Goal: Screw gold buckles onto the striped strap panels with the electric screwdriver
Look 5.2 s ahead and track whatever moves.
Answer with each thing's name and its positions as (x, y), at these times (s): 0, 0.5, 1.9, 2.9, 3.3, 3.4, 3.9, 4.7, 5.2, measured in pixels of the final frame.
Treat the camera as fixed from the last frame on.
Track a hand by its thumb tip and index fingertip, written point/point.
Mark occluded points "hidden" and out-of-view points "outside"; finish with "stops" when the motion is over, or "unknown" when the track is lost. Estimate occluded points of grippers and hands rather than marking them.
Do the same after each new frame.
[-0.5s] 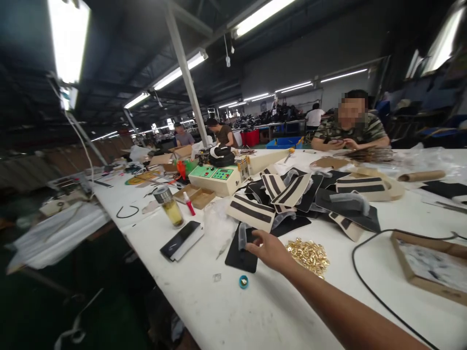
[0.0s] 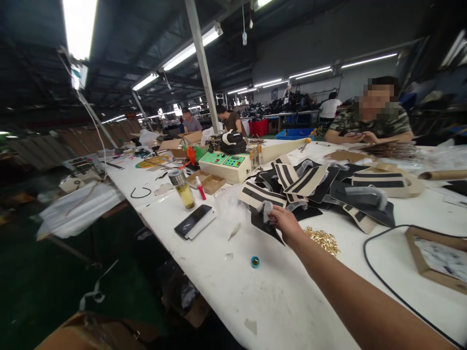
black panel with plastic-wrapped handle: (267, 221) (414, 327) (404, 264) stops
awl with pale handle: (234, 231) (234, 231) (234, 231) (234, 231) (241, 232) (251, 235) (316, 238) (354, 235) (276, 250)
small gold oval buckle: hidden hidden hidden hidden hidden hidden hidden (330, 273) (277, 290)
right hand: (267, 210)/(264, 208) (432, 321)/(416, 293) (335, 267)/(335, 258) (249, 242)/(241, 238) (242, 234)/(238, 235) (253, 237)/(247, 236) (313, 246)/(312, 231) (349, 232)/(340, 229) (273, 251)/(271, 250)

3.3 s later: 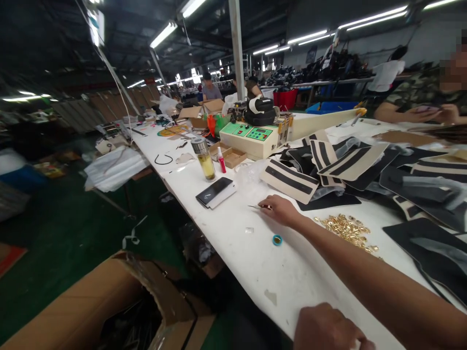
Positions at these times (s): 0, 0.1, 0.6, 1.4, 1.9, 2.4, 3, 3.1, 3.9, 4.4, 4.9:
awl with pale handle: (263, 207) (275, 212) (371, 227) (425, 232) (306, 231) (297, 237) (298, 237) (297, 237) (299, 237) (302, 231) (303, 239)
small gold oval buckle: hidden hidden hidden (362, 263) (301, 268) (291, 259) (293, 260) (293, 260) (292, 261) (279, 249) (278, 249)
left hand: outside outside (341, 294)/(345, 282) (365, 267)/(365, 268) (301, 269)/(302, 269) (288, 263)/(292, 259) (290, 266)/(295, 264) (290, 265)/(296, 264) (290, 265)/(295, 264) (279, 253)/(279, 250) (280, 253)/(279, 250)
right hand: (264, 209)/(259, 209) (277, 214)/(270, 212) (367, 236)/(363, 218) (421, 227)/(401, 221) (303, 231)/(298, 230) (291, 236)/(289, 236) (292, 236)/(290, 236) (291, 237)/(289, 238) (295, 236)/(292, 237) (300, 227)/(296, 233) (300, 235)/(296, 240)

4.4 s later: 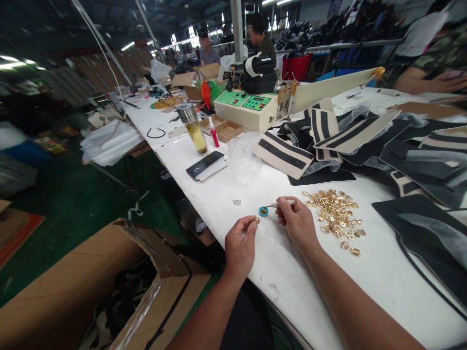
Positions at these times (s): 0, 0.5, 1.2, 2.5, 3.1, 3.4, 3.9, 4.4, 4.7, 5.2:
awl with pale handle: (282, 203) (281, 210) (280, 212) (372, 183) (299, 211) (282, 225) (282, 225) (282, 226) (288, 222) (364, 193)
small gold oval buckle: (258, 220) (257, 219) (259, 220) (266, 235) stops
small gold oval buckle: hidden hidden hidden (328, 224) (264, 235) (258, 233) (259, 232) (260, 233) (260, 233) (253, 228)
left hand: (256, 222)/(257, 220) (257, 223)/(258, 220) (258, 223)/(260, 221) (328, 231)/(330, 228) (266, 240)/(268, 240) (258, 237)/(260, 236) (258, 237)/(261, 237) (259, 238)/(262, 237) (259, 237)/(262, 237) (254, 231)/(255, 223)
right hand: (280, 198)/(277, 205) (277, 206)/(275, 211) (275, 207)/(274, 215) (392, 173)/(380, 180) (299, 202)/(296, 210) (278, 218)/(277, 225) (278, 217)/(278, 226) (277, 218)/(276, 226) (286, 215)/(284, 224) (369, 184)/(366, 191)

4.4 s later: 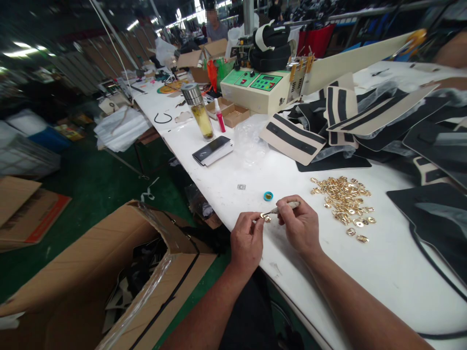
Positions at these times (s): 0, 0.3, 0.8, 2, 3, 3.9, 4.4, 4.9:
awl with pale handle: (285, 208) (291, 205) (377, 176) (356, 178) (305, 198) (311, 195) (318, 197) (311, 203)
small gold oval buckle: hidden hidden hidden (308, 222) (291, 219) (298, 224) (289, 221) (289, 221)
left hand: (260, 219)/(264, 219) (261, 219)/(264, 219) (257, 213)/(258, 206) (313, 220)/(309, 216) (295, 219)/(288, 218) (298, 228)/(302, 222) (291, 225)/(290, 223) (290, 223)/(291, 223)
right hand: (280, 201)/(278, 209) (289, 198)/(287, 207) (384, 166)/(379, 174) (359, 168)/(355, 175) (312, 187)/(308, 195) (318, 185)/(315, 195) (312, 188)/(311, 199) (303, 197)/(307, 208)

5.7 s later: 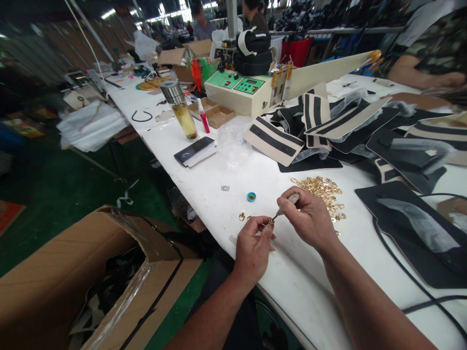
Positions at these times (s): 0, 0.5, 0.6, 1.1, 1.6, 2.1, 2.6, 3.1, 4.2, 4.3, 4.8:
awl with pale handle: (288, 203) (287, 206) (288, 206) (290, 204) (292, 203) (373, 178) (419, 175) (394, 176) (316, 223) stops
small gold oval buckle: (271, 222) (271, 220) (272, 220) (271, 221) (271, 221) (256, 225) (252, 223) stops
small gold oval buckle: (336, 233) (336, 233) (336, 233) (336, 233) (336, 233) (336, 233) (340, 231) (326, 225) (282, 228) (283, 230) (287, 231)
left hand: (271, 224)/(273, 224) (273, 223)/(274, 223) (273, 223)/(273, 223) (272, 223)/(273, 223) (273, 223)/(274, 224) (253, 228)/(257, 226) (337, 242)/(349, 234) (329, 229)/(333, 226) (289, 232)/(286, 225) (291, 234)/(287, 226) (293, 236)/(290, 233)
right hand: (280, 201)/(283, 211) (280, 203)/(284, 213) (280, 203)/(284, 213) (283, 199)/(286, 210) (285, 197)/(288, 208) (371, 167)/(370, 176) (433, 157)/(431, 167) (401, 161)/(399, 170) (311, 219)/(309, 223) (312, 219)/(310, 226) (309, 220)/(308, 230)

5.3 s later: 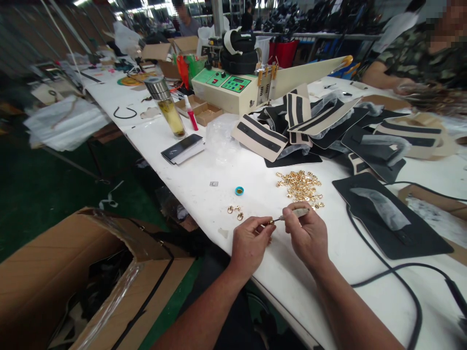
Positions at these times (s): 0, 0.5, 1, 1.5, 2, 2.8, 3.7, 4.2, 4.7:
awl with pale handle: (294, 214) (306, 212) (334, 201) (344, 198) (337, 195) (248, 190) (254, 186) (286, 194) (312, 228)
small gold oval buckle: (271, 222) (273, 222) (242, 211) (250, 219) stops
small gold oval buckle: hidden hidden hidden (302, 202) (296, 212) (277, 242) (273, 234) (271, 229) (279, 231)
left hand: (275, 225)/(275, 221) (273, 225)/(275, 222) (249, 221)/(252, 212) (301, 206)/(305, 199) (297, 217)/(294, 213) (277, 240)/(281, 239) (274, 236)/(275, 231) (276, 234)/(274, 224) (284, 237)/(279, 226)
right hand: (285, 209)/(286, 218) (300, 205)/(298, 215) (342, 190)/(342, 197) (353, 187)/(350, 195) (335, 187)/(330, 193) (240, 190)/(243, 190) (246, 185)/(249, 187) (286, 189)/(287, 192) (309, 222)/(308, 228)

